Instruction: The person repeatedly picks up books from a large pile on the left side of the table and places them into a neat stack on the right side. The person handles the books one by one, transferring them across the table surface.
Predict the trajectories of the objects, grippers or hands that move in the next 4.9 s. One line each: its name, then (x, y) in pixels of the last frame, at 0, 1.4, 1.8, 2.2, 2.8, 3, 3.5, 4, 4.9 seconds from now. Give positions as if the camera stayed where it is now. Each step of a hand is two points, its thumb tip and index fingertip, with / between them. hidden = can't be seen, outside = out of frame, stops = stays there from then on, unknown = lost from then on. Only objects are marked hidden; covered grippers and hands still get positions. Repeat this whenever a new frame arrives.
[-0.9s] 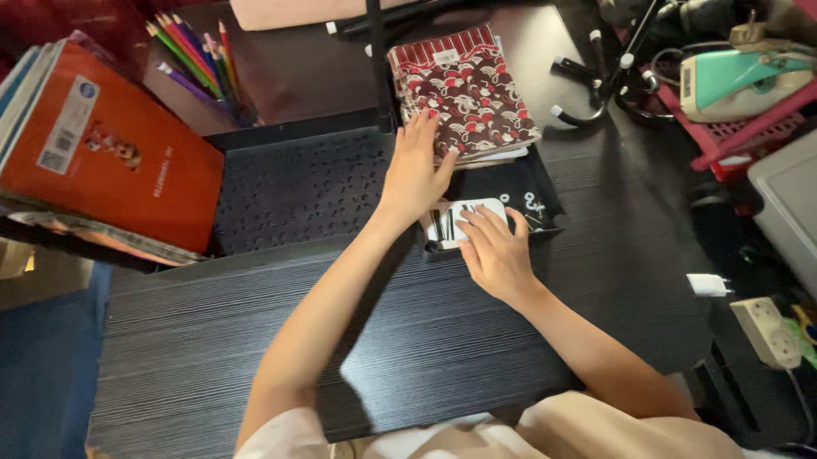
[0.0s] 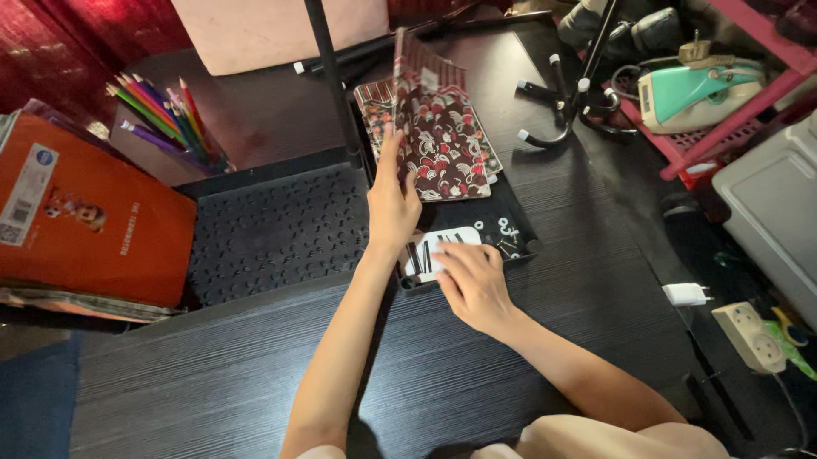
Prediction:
maroon patterned notebook: (431, 121) (114, 231) (105, 200) (108, 205) (114, 197) (103, 205) (73, 219) (95, 216) (95, 216)
black notebook with orange flowers: (475, 138) (475, 138) (475, 138) (475, 138) (475, 138) (475, 138) (475, 138) (475, 138) (395, 128)
left hand: (411, 173)/(390, 127) (137, 279)/(89, 278) (112, 224)/(77, 212) (115, 230)/(62, 237) (121, 227)/(65, 234) (123, 235)/(30, 267) (161, 241)/(130, 203) (277, 205)/(270, 188) (353, 183)/(334, 163)
right hand: (442, 271)/(440, 254) (414, 330)/(404, 298) (415, 327)/(404, 297) (417, 327)/(405, 299) (416, 327)/(405, 301) (416, 326)/(405, 300) (413, 325)/(401, 301) (439, 286)/(433, 282) (459, 265)/(473, 234)

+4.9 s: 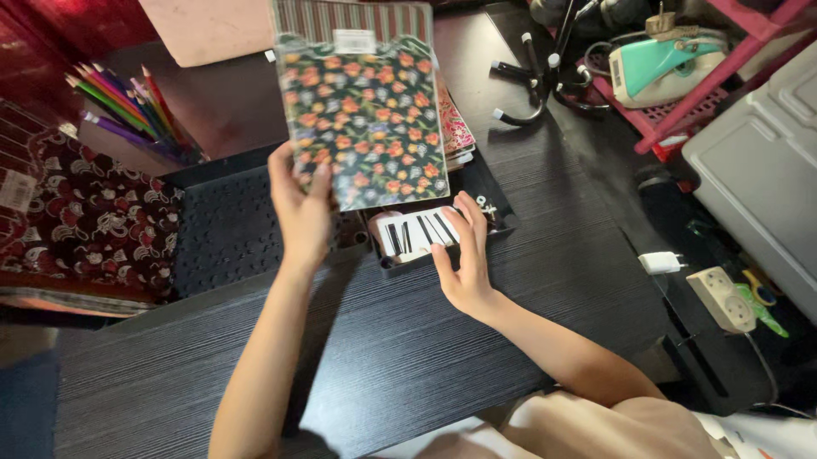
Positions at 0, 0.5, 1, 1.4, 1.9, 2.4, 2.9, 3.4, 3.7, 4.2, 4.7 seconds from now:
black notebook with orange flowers: (363, 105) (237, 154) (183, 165) (109, 182) (92, 198) (83, 204) (70, 210) (70, 210) (70, 210) (70, 210) hidden
pink floral notebook: (452, 124) (452, 124) (452, 124) (452, 124) (452, 124) (452, 124) (452, 124) (368, 113) (279, 119) (135, 199) (51, 197)
left hand: (325, 165)/(305, 144) (265, 226)/(250, 196) (183, 207)/(182, 199) (115, 238)/(47, 228) (119, 259)/(49, 216) (185, 217)/(135, 183) (402, 144)/(349, 129) (343, 168)/(311, 132) (274, 204)/(216, 175) (119, 247)/(49, 237) (89, 245)/outside
right hand: (436, 243)/(447, 211) (433, 248)/(441, 216) (434, 251)/(440, 222) (432, 252)/(437, 225) (430, 252)/(431, 227) (417, 259)/(410, 247) (410, 258)/(405, 249) (430, 235)/(441, 197) (369, 189)/(369, 147) (234, 198)/(237, 177) (173, 200)/(171, 173)

